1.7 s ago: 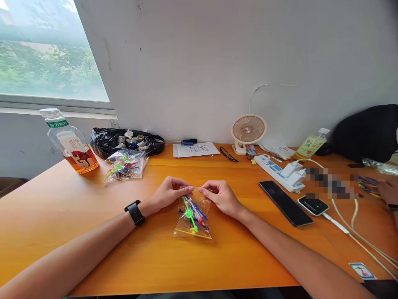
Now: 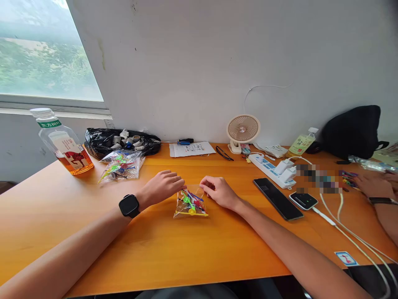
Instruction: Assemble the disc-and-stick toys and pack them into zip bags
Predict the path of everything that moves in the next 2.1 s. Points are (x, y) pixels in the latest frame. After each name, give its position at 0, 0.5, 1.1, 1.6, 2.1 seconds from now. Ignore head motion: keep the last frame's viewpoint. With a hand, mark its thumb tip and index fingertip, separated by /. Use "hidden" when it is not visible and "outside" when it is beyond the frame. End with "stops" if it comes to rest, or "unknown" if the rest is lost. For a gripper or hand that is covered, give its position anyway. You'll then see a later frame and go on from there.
clear zip bag of colorful toys: (191, 203) (187, 194) (146, 162) (150, 166) (150, 166)
left hand: (186, 189)/(179, 190) (179, 185)/(185, 183) (152, 157)/(153, 158) (181, 189)/(185, 167) (177, 183)/(179, 170)
right hand: (199, 186)/(201, 190) (202, 187)/(197, 183) (203, 189)/(195, 175) (200, 188)/(197, 171) (197, 193)/(196, 177)

